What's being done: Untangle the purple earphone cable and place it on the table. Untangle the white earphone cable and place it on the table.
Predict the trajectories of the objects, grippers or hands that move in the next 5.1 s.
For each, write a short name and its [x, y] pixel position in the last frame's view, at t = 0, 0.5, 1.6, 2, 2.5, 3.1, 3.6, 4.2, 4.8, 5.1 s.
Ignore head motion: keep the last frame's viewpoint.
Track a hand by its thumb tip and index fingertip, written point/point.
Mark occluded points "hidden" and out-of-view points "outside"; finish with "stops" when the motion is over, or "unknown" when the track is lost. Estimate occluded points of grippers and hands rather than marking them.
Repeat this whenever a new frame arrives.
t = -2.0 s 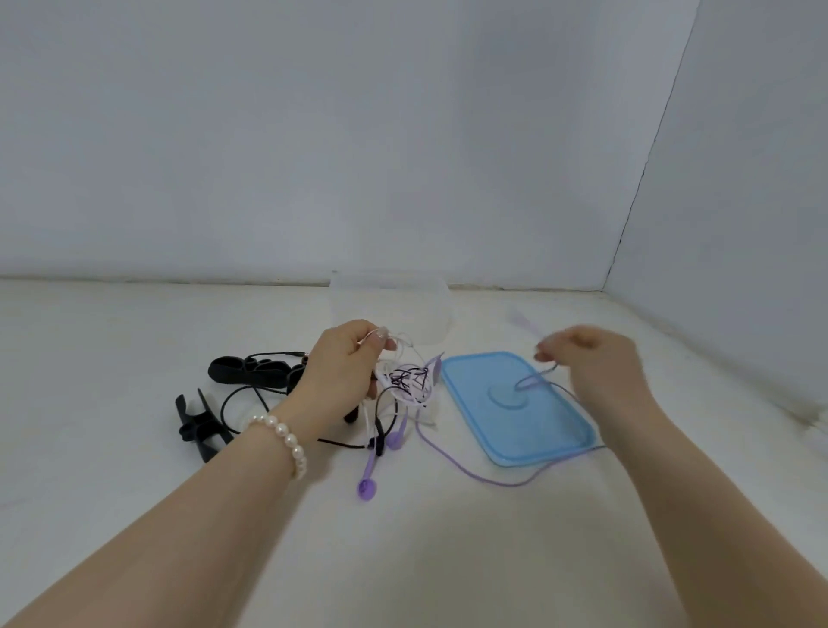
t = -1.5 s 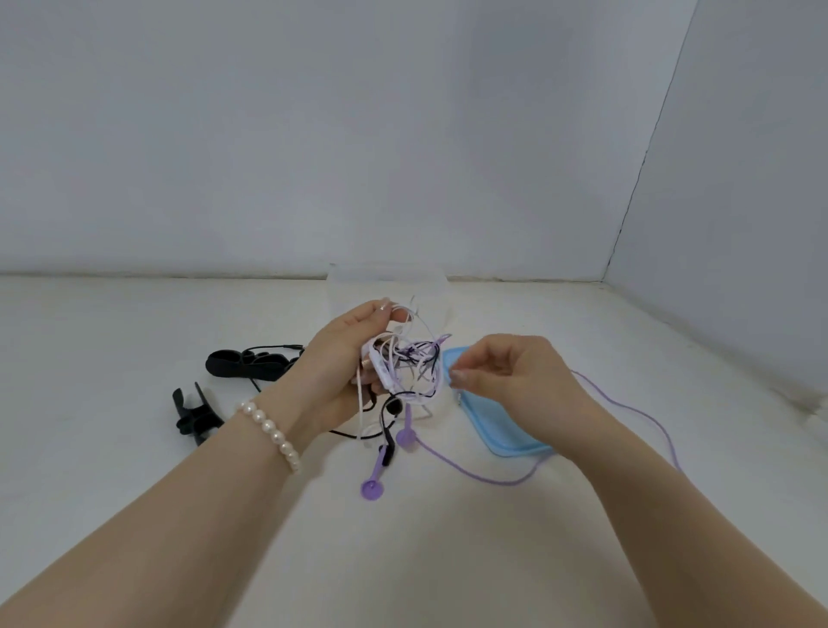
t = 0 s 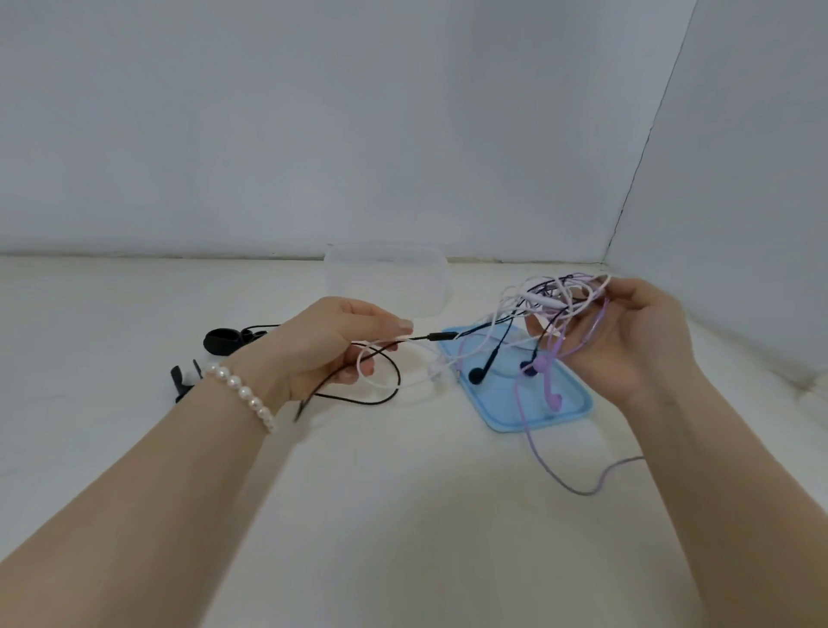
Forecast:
purple earphones: [556, 343] [594, 340] [538, 361] [538, 339] [531, 352] [522, 380] [522, 380] [510, 394] [489, 345] [488, 343]
white earphones: [537, 304] [581, 294] [490, 349] [467, 333] [447, 346] [442, 359] [442, 359] [447, 381] [453, 328] [440, 326]
black earphones: [485, 330] [497, 326] [451, 338] [443, 301] [430, 325] [455, 372] [455, 372] [455, 372] [423, 357] [417, 359]
left hand: [412, 336]/[412, 338] [390, 335]/[374, 367] [299, 271]/[264, 297] [252, 226]/[225, 264] [242, 247]/[217, 272] [284, 298]/[267, 287] [435, 354]/[446, 346] [413, 320]/[415, 311] [426, 319]/[423, 332] [416, 318]/[410, 330]
right hand: [601, 282]/[594, 285] [632, 275]/[629, 277] [550, 315]/[547, 319] [594, 293]/[600, 308] [643, 332]/[624, 315] [612, 350]/[618, 309] [527, 343]/[498, 335] [474, 347]/[483, 359] [522, 288]/[532, 300] [539, 285]/[548, 300]

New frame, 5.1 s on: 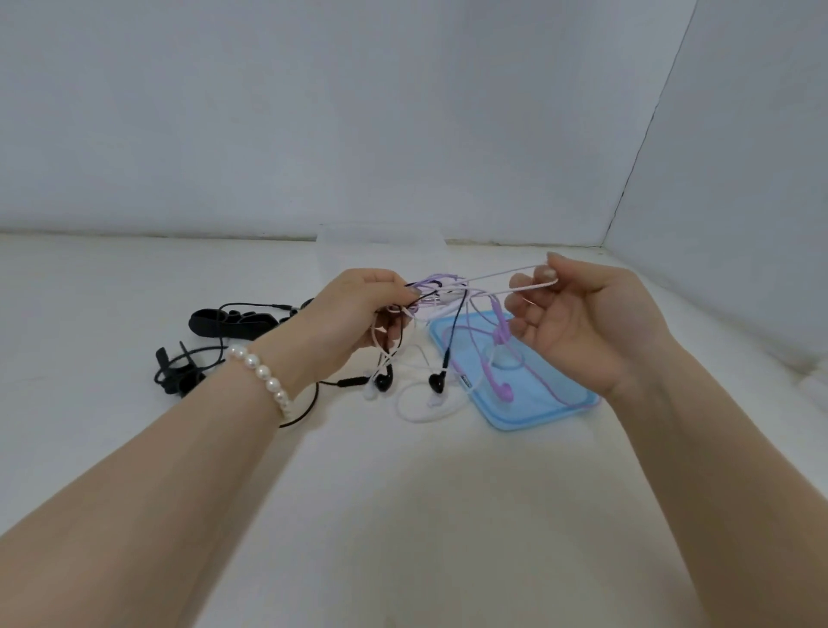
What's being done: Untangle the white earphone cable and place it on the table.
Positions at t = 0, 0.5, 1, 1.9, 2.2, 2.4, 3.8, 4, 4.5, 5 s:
purple earphones: [489, 324] [447, 333] [438, 341] [417, 336] [420, 339] [420, 340] [415, 362] [420, 370] [415, 349] [417, 344]
white earphones: [440, 304] [434, 300] [424, 318] [406, 314] [410, 317] [408, 318] [412, 341] [411, 349] [392, 320] [393, 311]
black earphones: [414, 339] [395, 340] [401, 347] [389, 354] [392, 357] [392, 361] [395, 368] [402, 373] [380, 361] [384, 357]
left hand: [412, 298]/[406, 310] [406, 293]/[408, 288] [427, 288]/[435, 293] [417, 281]/[417, 294] [420, 281]/[419, 296] [423, 281]/[422, 298] [425, 298]/[403, 303] [440, 305]/[416, 314] [394, 284]/[382, 296] [389, 288]/[368, 295]
right hand: [542, 264]/[551, 279] [639, 213]/[638, 238] [591, 243]/[599, 251] [710, 183]/[718, 236] [770, 199]/[769, 244] [751, 194]/[752, 245] [414, 299]/[463, 355] [408, 332]/[451, 353] [498, 441]/[509, 429] [606, 311]/[616, 307]

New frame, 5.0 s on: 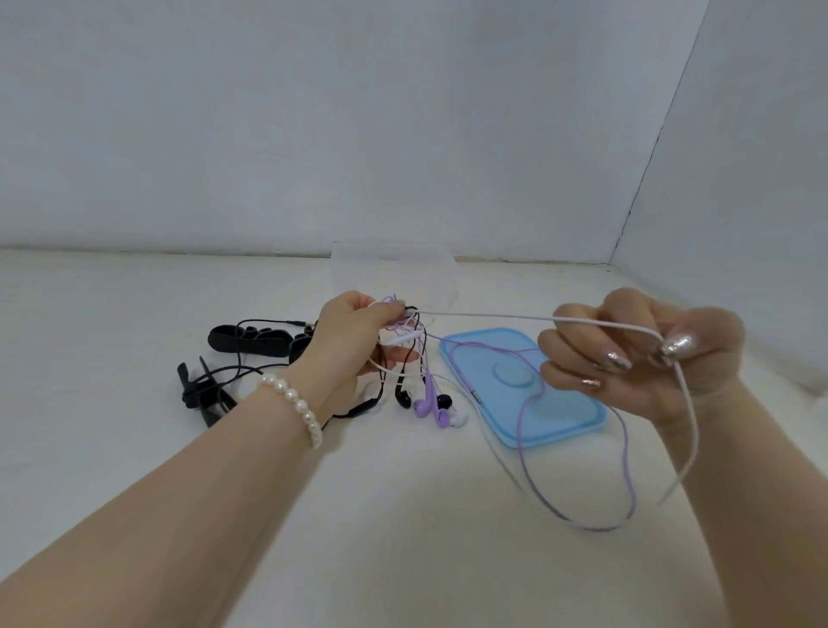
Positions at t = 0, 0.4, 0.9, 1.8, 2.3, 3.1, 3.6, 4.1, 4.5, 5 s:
purple earphones: [430, 363] [432, 364] [430, 385] [431, 352] [435, 332] [405, 306] [395, 313] [374, 307] [377, 305] [394, 312]
white earphones: [411, 334] [419, 353] [436, 359] [405, 331] [431, 338] [437, 352] [446, 352] [437, 359] [451, 365] [439, 325]
black earphones: [399, 375] [402, 379] [410, 393] [404, 361] [422, 364] [392, 332] [381, 352] [367, 346] [368, 344] [387, 348]
left hand: [402, 307]/[382, 313] [429, 314]/[402, 321] [434, 330]/[417, 331] [391, 275]/[422, 298] [416, 284]/[439, 295] [401, 354]/[398, 258] [386, 371]/[391, 265] [374, 361]/[371, 249] [380, 368]/[369, 251] [390, 376]/[397, 254]
right hand: [615, 334]/[624, 330] [500, 338]/[481, 292] [419, 336]/[427, 349] [523, 316]/[500, 292] [430, 369]/[431, 357] [601, 285]/[532, 281] [644, 284]/[636, 273] [669, 259]/[685, 302] [637, 344]/[633, 282] [445, 355]/[435, 334]

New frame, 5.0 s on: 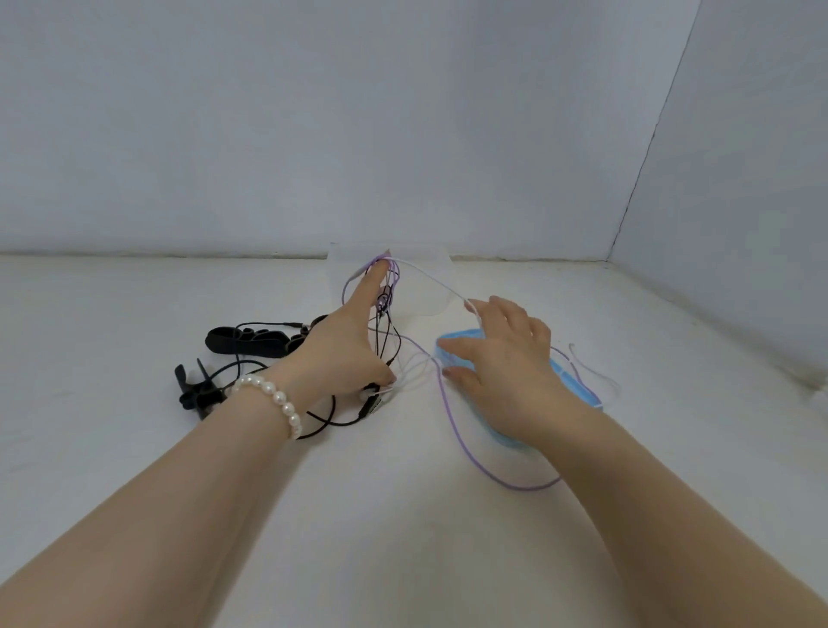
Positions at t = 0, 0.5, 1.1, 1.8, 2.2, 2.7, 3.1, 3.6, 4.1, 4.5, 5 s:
purple earphones: [388, 311] [394, 308] [436, 344] [445, 371] [449, 371] [466, 379] [530, 381] [559, 366] [582, 386] [556, 374] [508, 396]
white earphones: [433, 324] [446, 353] [423, 344] [450, 352] [460, 352] [492, 352] [504, 342] [487, 305] [483, 331] [542, 360] [488, 364]
black earphones: [382, 347] [384, 334] [405, 383] [421, 391] [426, 384] [446, 392] [497, 397] [518, 395] [541, 393] [521, 393] [508, 409]
left hand: [386, 375]/[391, 253] [418, 360]/[409, 262] [419, 323]/[436, 330] [423, 335]/[449, 328] [427, 309]/[430, 309] [407, 348]/[402, 340] [403, 300]/[373, 320] [324, 228]/[312, 288] [293, 261]/[294, 280] [349, 295]/[345, 252] [503, 380]/[465, 346]
right hand: [439, 353]/[430, 333] [599, 281]/[576, 293] [489, 294]/[487, 291] [458, 324]/[475, 327] [478, 327]/[481, 320] [532, 315]/[532, 314] [527, 314]/[528, 313] [550, 312]/[562, 318] [580, 315]/[586, 326] [540, 310]/[518, 328] [483, 335]/[454, 325]

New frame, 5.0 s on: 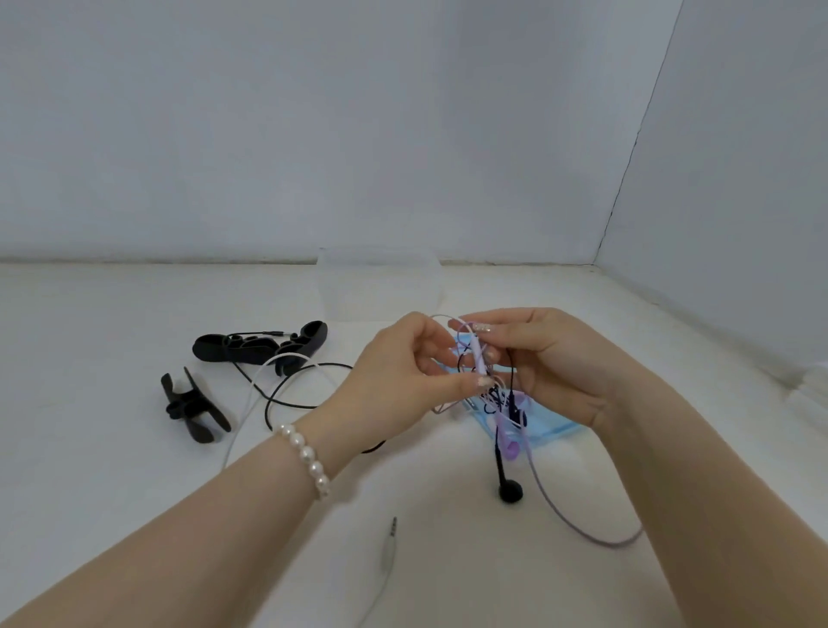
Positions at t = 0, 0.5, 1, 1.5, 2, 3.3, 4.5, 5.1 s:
purple earphones: [498, 401] [475, 397] [463, 401] [458, 361] [474, 401] [454, 414] [445, 401] [444, 407]
white earphones: [479, 369] [463, 371] [450, 375] [478, 322] [475, 351] [447, 375] stops
black earphones: [498, 414] [481, 406] [471, 407] [471, 381] [448, 403] [454, 411] [458, 412] [451, 413]
left hand: [493, 386]/[455, 352] [451, 357]/[458, 362] [431, 356]/[437, 355] [348, 348]/[371, 337] [461, 352]/[459, 313] [437, 328]/[444, 352] [431, 345]/[440, 353] [440, 343]/[442, 351]
right hand: [473, 340]/[444, 331] [500, 290]/[507, 303] [448, 359]/[471, 374] [552, 306]/[556, 278] [493, 313]/[470, 303] [422, 319]/[425, 314] [463, 347]/[462, 271] [426, 361]/[418, 337]

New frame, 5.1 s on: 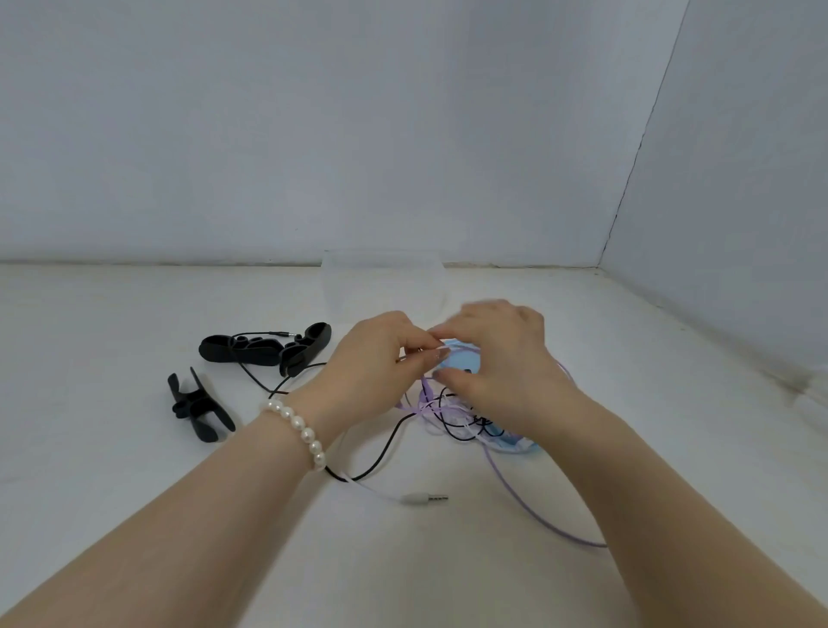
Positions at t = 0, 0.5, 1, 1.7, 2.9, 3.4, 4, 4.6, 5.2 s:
purple earphones: [446, 408] [445, 406] [424, 375] [445, 408] [391, 399] [434, 384] [431, 373] [487, 307] [482, 279]
white earphones: [446, 382] [484, 360] [463, 389] [438, 395] [392, 294] [460, 384] [477, 377] [586, 307] [569, 293]
black earphones: [453, 414] [451, 402] [417, 372] [406, 364] [362, 379] [447, 378] [431, 367] [507, 327] [508, 320]
left hand: [442, 345]/[444, 352] [404, 343]/[395, 362] [336, 289]/[349, 307] [393, 343]/[419, 321] [371, 273]/[370, 297] [402, 285]/[410, 288] [406, 297]/[407, 255] [374, 302]/[369, 317] [327, 246]/[304, 311]
right hand: [429, 362]/[420, 339] [614, 271]/[604, 277] [590, 287]/[566, 314] [442, 397]/[431, 388] [548, 302]/[540, 361] [537, 336]/[511, 270] [467, 348]/[475, 354] [586, 263]/[579, 271] [636, 277]/[620, 253]

